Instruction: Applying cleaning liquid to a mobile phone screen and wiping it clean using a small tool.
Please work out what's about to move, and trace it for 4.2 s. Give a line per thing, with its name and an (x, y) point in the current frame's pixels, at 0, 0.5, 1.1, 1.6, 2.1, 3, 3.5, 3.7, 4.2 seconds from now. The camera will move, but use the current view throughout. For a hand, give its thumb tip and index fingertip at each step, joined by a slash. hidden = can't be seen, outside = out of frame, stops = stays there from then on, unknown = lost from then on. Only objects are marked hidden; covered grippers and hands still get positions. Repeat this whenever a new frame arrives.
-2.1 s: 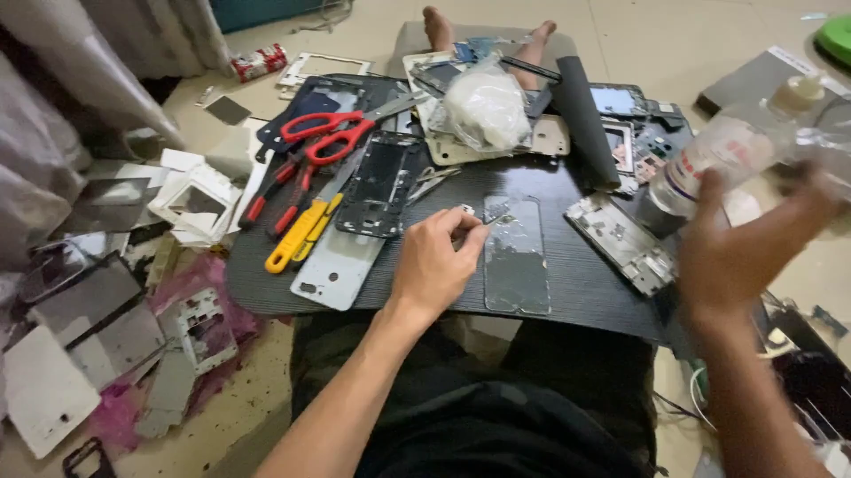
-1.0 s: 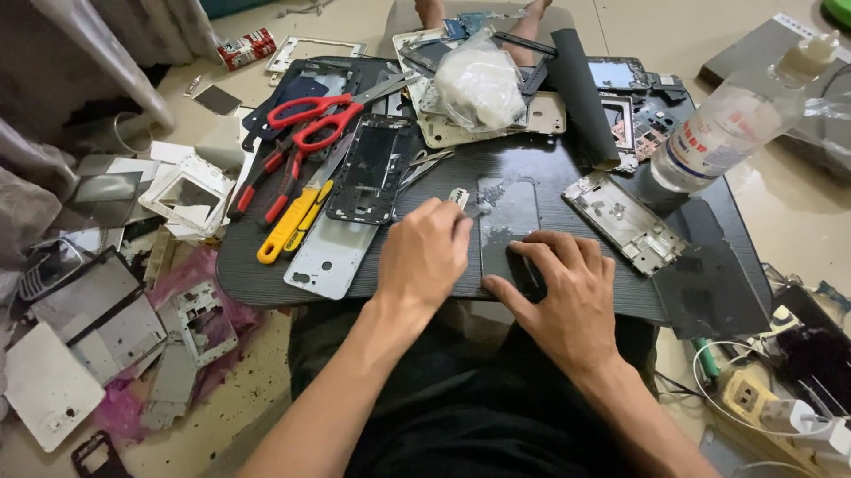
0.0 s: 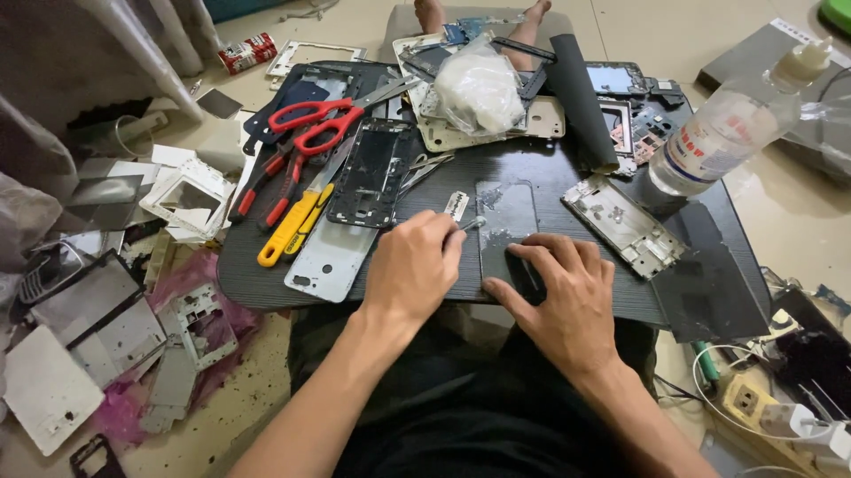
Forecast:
thin metal swab tool: (472, 224) (468, 219) (483, 215) (495, 212) hidden hidden (471, 232) (471, 235) (465, 231)
left hand: (456, 235)/(453, 238) (458, 228)/(449, 233) (480, 223)/(473, 229) (485, 213)/(478, 221) (495, 224)/(490, 232) (464, 233)/(460, 237) (462, 242)/(458, 248) (459, 241)/(458, 246) (456, 244)/(450, 248)

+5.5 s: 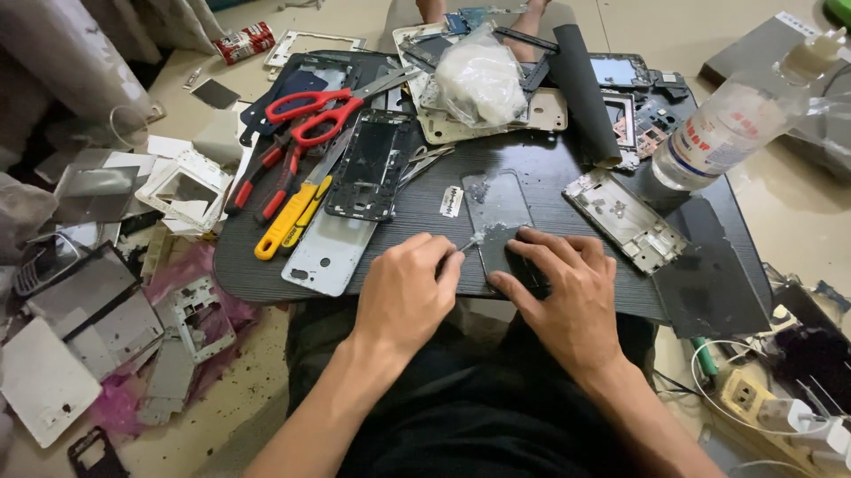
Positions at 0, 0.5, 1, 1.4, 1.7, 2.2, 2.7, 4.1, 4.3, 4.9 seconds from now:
thin metal swab tool: (467, 246) (471, 248) (477, 228) (483, 237) (480, 235) (476, 217) (490, 223) (491, 235) (495, 216) (476, 232)
left hand: (457, 255)/(453, 261) (460, 255)/(458, 265) (469, 231)/(464, 241) (470, 239)/(466, 248) (470, 242)/(464, 249) (467, 225)/(463, 228) (480, 220)/(480, 229) (471, 234)/(477, 233) (476, 218)/(482, 216) (459, 233)/(462, 232)
right hand: (488, 276)/(508, 244) (489, 277)/(508, 245) (490, 275)/(508, 244) (491, 276)/(509, 244) (489, 277)/(508, 246) (494, 274)/(525, 270) (514, 271)/(520, 269) (521, 270)/(525, 263) (521, 272)/(529, 265) (528, 269)/(529, 257)

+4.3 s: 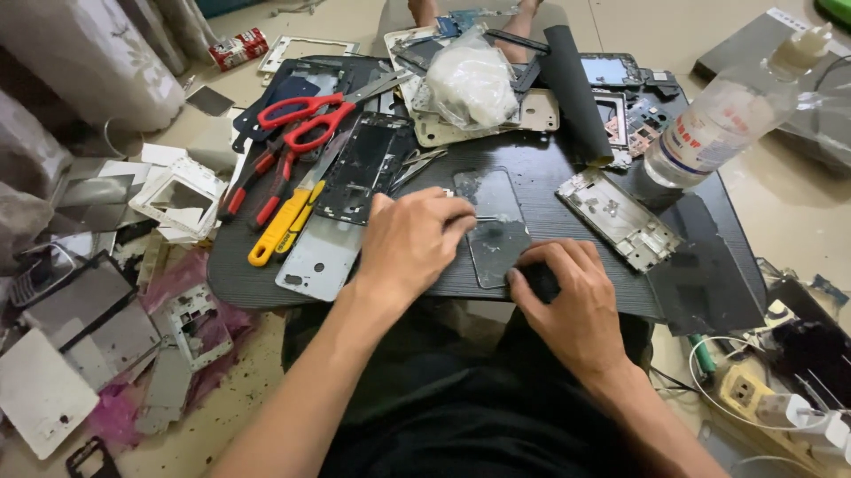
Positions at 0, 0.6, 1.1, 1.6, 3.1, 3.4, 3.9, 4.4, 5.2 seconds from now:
thin metal swab tool: (485, 218) (467, 234) (478, 247) (475, 249) (458, 253) (450, 240) (438, 229) (438, 213) (436, 212)
left hand: (467, 221)/(473, 219) (450, 236)/(454, 235) (461, 246)/(464, 244) (458, 250)/(461, 248) (443, 257)/(443, 251) (434, 247)/(433, 242) (423, 243)/(423, 239) (426, 233)/(431, 232) (421, 226)/(427, 228)
right hand: (512, 274)/(520, 266) (519, 270)/(520, 258) (525, 266)/(521, 256) (529, 250)/(525, 238) (528, 251)/(523, 237) (505, 235)/(524, 207) (485, 243)/(525, 198) (503, 238)/(536, 211) (504, 206)/(531, 217)

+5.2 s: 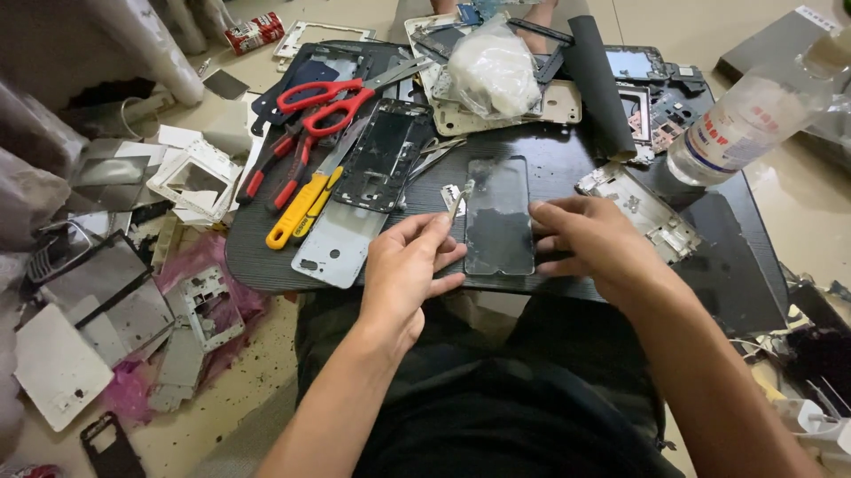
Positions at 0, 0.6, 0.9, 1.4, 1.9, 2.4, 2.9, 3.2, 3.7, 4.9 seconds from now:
clear phone screen glass: (499, 215) (547, 208) (672, 220) (737, 239) (715, 238) (688, 226) (555, 215) (519, 222) (523, 230) (525, 235)
thin metal swab tool: (459, 202) (478, 196) (581, 197) (688, 200) (664, 199) (600, 163) (482, 157) (452, 147) (457, 161) (457, 161)
razor blade: (452, 199) (452, 199) (452, 199) (452, 199) (452, 199) (452, 199) (452, 199) (452, 199) (452, 199) (494, 217)
left hand: (444, 215)/(448, 218) (458, 211)/(459, 211) (545, 203)/(544, 205) (647, 199)/(643, 204) (625, 202)/(619, 202) (570, 171)/(563, 169) (469, 169)/(463, 166) (449, 165)/(442, 160) (461, 197)/(470, 188) (478, 216)/(483, 219)
right hand: (529, 197)/(553, 211) (581, 216)/(575, 223) (665, 238)/(666, 242) (714, 248)/(719, 255) (707, 249)/(712, 257) (684, 238)/(683, 245) (593, 222)/(577, 230) (552, 218)/(539, 234) (557, 224)/(542, 237) (547, 237)/(566, 227)

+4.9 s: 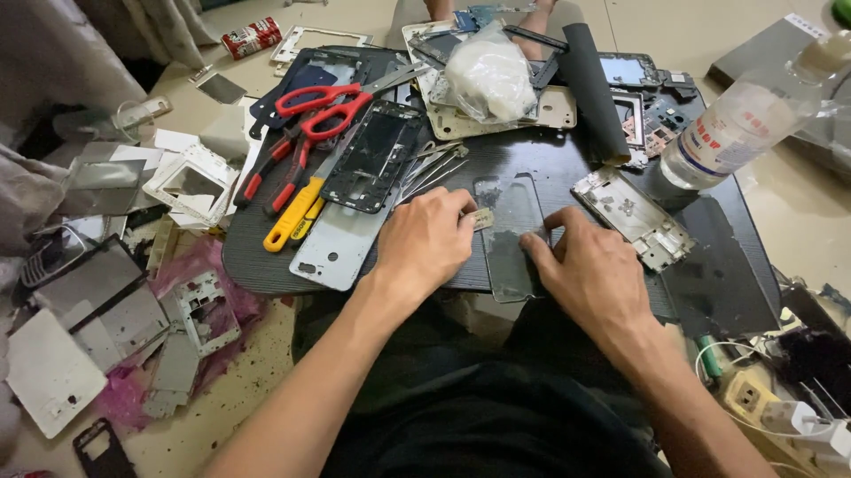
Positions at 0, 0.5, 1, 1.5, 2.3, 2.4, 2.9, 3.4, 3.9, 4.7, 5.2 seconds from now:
clear phone screen glass: (512, 238) (505, 240) (506, 240) (502, 241) (502, 240) (503, 241) (501, 240) (488, 243) stops
razor blade: (480, 219) (465, 212) (491, 230) (476, 224) (483, 227) (484, 228) (481, 227) (469, 236) (473, 235) (476, 232) (460, 238)
left hand: (464, 218)/(469, 222) (467, 220)/(462, 219) (479, 238)/(482, 232) (464, 221)/(467, 222) (467, 222)/(470, 238) (470, 224)/(470, 237) (475, 228)/(474, 224) (454, 234)/(456, 242) (458, 225)/(459, 234) (467, 232)/(463, 231) (445, 232)/(448, 237)
right hand: (532, 239)/(552, 229) (523, 236)/(539, 225) (520, 231)/(529, 221) (516, 243)/(526, 224) (501, 251)/(517, 219) (502, 251)/(517, 220) (505, 253)/(521, 221) (491, 254)/(509, 227) stops

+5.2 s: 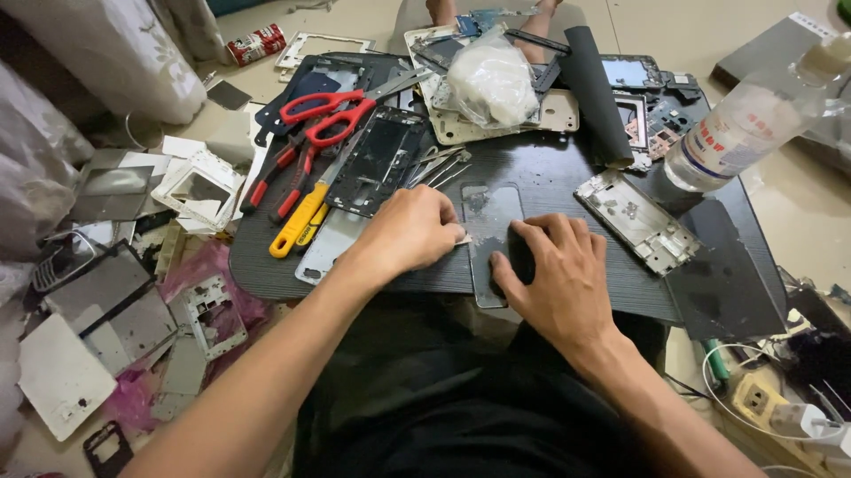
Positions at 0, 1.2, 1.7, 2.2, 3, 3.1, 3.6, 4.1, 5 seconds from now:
razor blade: (464, 239) (479, 237) (475, 237) (480, 235) (474, 235) (477, 236) (483, 233) (481, 222) (491, 232)
left hand: (450, 233)/(453, 238) (453, 234)/(462, 235) (461, 229)/(453, 247) (471, 230)/(464, 234) (465, 227)/(457, 239) (469, 227)/(461, 242) (472, 234)/(467, 236) (473, 224)/(468, 229) (484, 227)/(477, 237)

